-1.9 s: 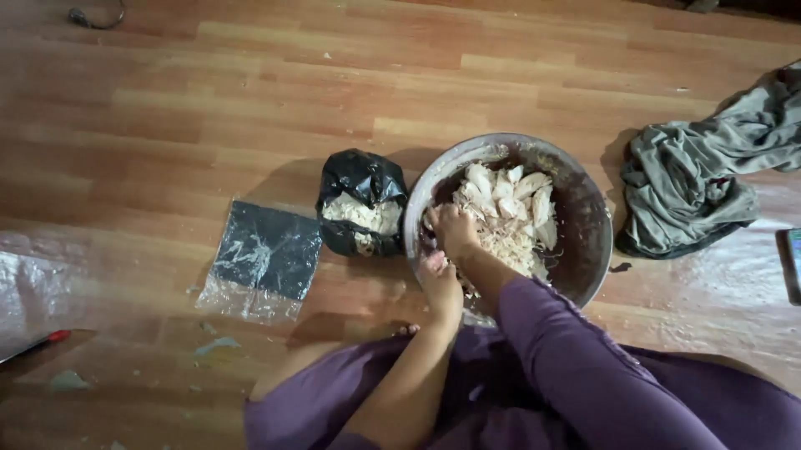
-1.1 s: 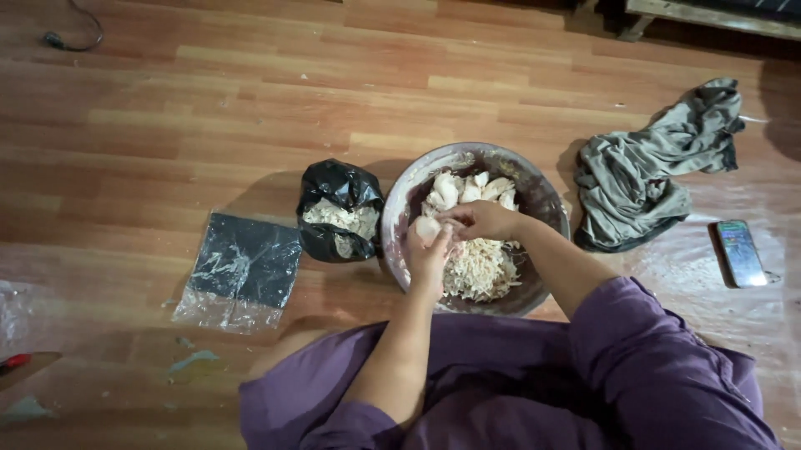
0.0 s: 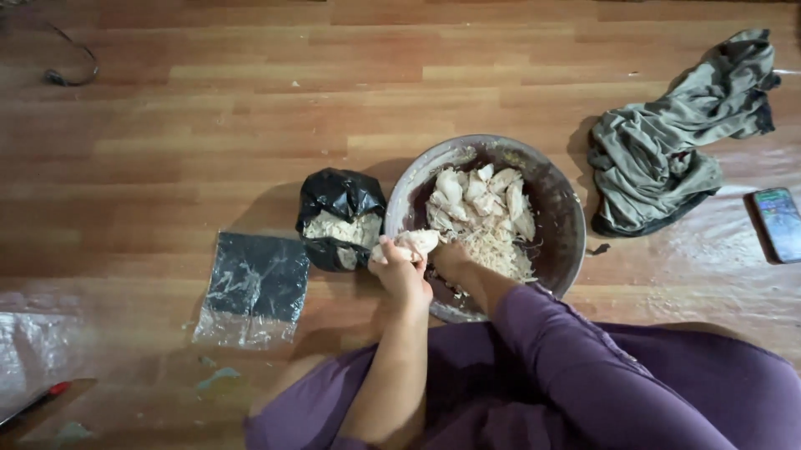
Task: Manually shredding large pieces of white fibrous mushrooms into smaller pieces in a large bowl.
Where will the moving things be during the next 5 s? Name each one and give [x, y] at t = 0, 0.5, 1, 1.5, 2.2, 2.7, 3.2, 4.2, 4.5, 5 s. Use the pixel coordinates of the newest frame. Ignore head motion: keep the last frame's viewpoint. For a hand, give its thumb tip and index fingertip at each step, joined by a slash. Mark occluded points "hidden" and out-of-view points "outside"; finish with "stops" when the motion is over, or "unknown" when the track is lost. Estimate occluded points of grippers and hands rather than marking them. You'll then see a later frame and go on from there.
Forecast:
large white mushroom piece: [408, 244] [422, 248] [425, 250] [405, 253] [403, 251] [439, 273] [471, 286] [466, 290] stops
left hand: [381, 232]/[373, 252] [399, 235]/[390, 253] [410, 235]/[396, 246] [386, 236]/[366, 251] [388, 231]/[366, 251] [439, 241]/[428, 240] [483, 271]/[476, 254] [467, 263]/[456, 253] [465, 266]/[455, 256] [463, 270]/[464, 263]
right hand: [440, 263]/[442, 265] [463, 212]/[456, 208] [469, 253]/[468, 244] [490, 254]/[490, 252] [428, 251]/[433, 253] [476, 223]/[470, 224] [497, 275]/[496, 275] [486, 267]/[491, 261] [490, 269]/[493, 268] [482, 271]/[480, 259]

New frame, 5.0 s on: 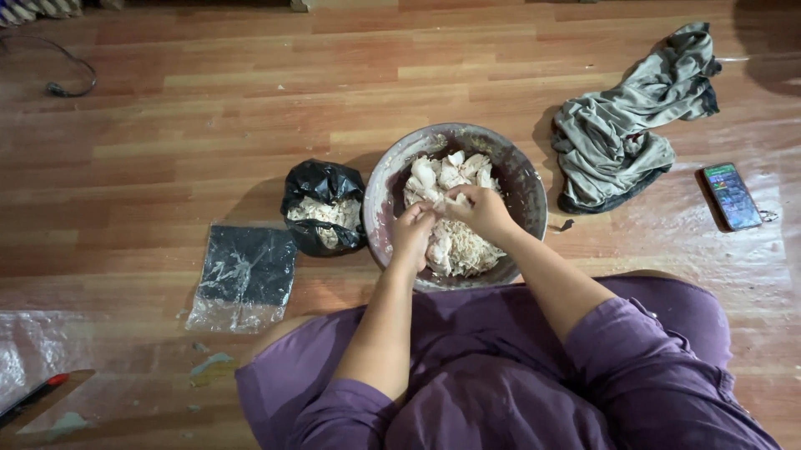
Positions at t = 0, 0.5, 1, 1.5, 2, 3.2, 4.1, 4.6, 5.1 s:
left hand: [433, 216]/[434, 209] [443, 223]/[441, 210] [439, 215]/[436, 210] [462, 222]/[452, 211] [450, 221]/[447, 219] [445, 205]/[443, 200] [437, 208]/[421, 199] [436, 210]/[431, 200] [434, 207]/[429, 206]
right hand: [449, 212]/[447, 203] [473, 209]/[464, 216] [460, 217]/[453, 204] [460, 208]/[458, 191] [453, 204]/[452, 195] [456, 204]/[448, 191] [474, 200]/[454, 196] [459, 204]/[450, 198] [453, 211]/[447, 203]

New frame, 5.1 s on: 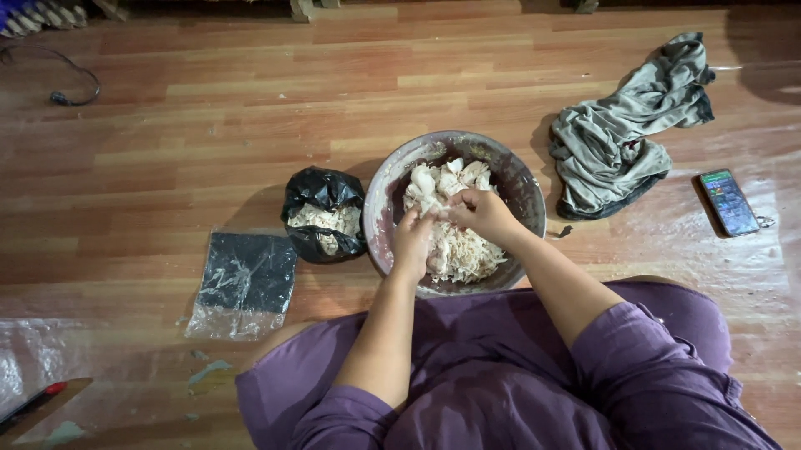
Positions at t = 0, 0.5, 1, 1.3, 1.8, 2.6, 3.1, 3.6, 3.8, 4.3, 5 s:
left hand: [435, 211]/[430, 210] [443, 207]/[432, 206] [437, 209]/[430, 208] [443, 211]/[437, 213] [437, 212]/[439, 204] [440, 215]/[439, 206] [434, 214]/[417, 189] [444, 214]/[439, 212] [441, 205]/[437, 209] [435, 205]/[441, 214] [419, 209]/[421, 213]

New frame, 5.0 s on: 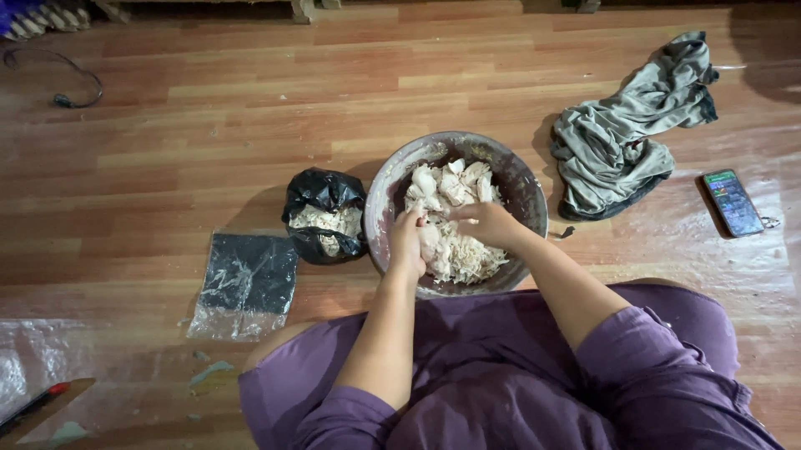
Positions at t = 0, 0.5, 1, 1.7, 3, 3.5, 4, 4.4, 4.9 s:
large white mushroom piece: [429, 234] [433, 222] [444, 223] [430, 212] [404, 219] [443, 219] [435, 216] [432, 215] [454, 216]
left hand: [421, 211]/[424, 216] [413, 217]/[411, 213] [425, 212]/[425, 216] [424, 202]/[435, 216] [411, 210]/[402, 209] [463, 223]/[430, 201] [442, 224]/[421, 209] [436, 220]/[424, 201] [441, 212]/[435, 208]
right hand: [460, 228]/[451, 217] [442, 237]/[446, 209] [463, 214]/[462, 199] [440, 221]/[435, 181] [491, 208]/[500, 188] [461, 218]/[466, 206] [459, 213]/[456, 200] [468, 209]/[472, 201] [466, 220]/[459, 208]

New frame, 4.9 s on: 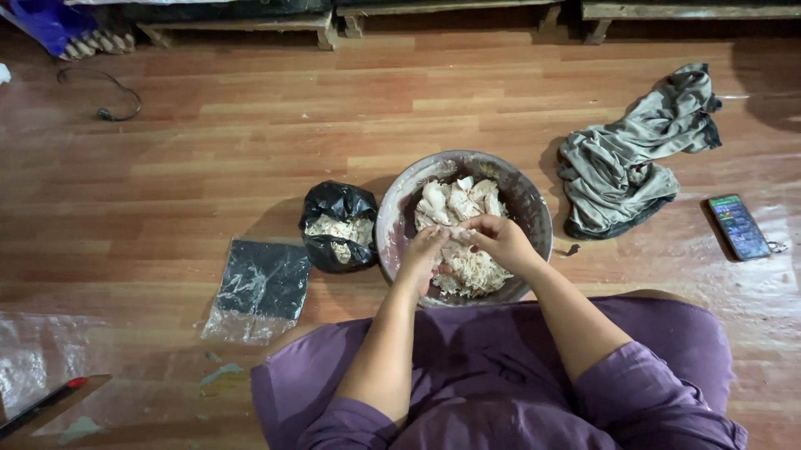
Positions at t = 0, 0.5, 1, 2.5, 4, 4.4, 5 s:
left hand: [445, 230]/[440, 226] [462, 242]/[450, 231] [453, 248]/[452, 232] [445, 240]/[443, 230] [450, 240]/[445, 227] [447, 245]/[441, 232] [449, 249]/[443, 230]

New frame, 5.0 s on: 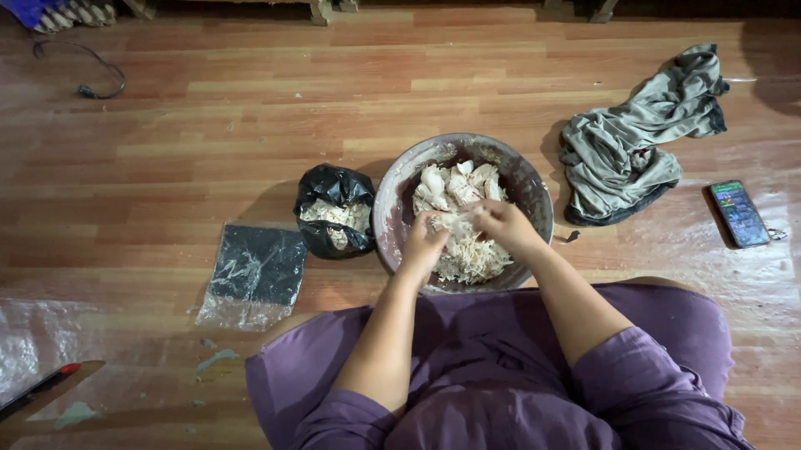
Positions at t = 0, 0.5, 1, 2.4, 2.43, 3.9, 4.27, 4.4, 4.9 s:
left hand: [450, 235]/[443, 215] [449, 233]/[449, 218] [446, 229]/[445, 216] [458, 233]/[448, 214] [457, 234]/[449, 216] [452, 232]/[446, 219] [457, 230]/[450, 216] [453, 225]/[446, 214] [458, 221]/[449, 214]
right hand: [474, 215]/[468, 211] [464, 234]/[462, 228] [470, 224]/[467, 217] [467, 232]/[461, 217] [467, 231]/[462, 219] [463, 229]/[460, 221] [471, 222]/[465, 214] [486, 212]/[481, 209] [471, 224]/[471, 218]

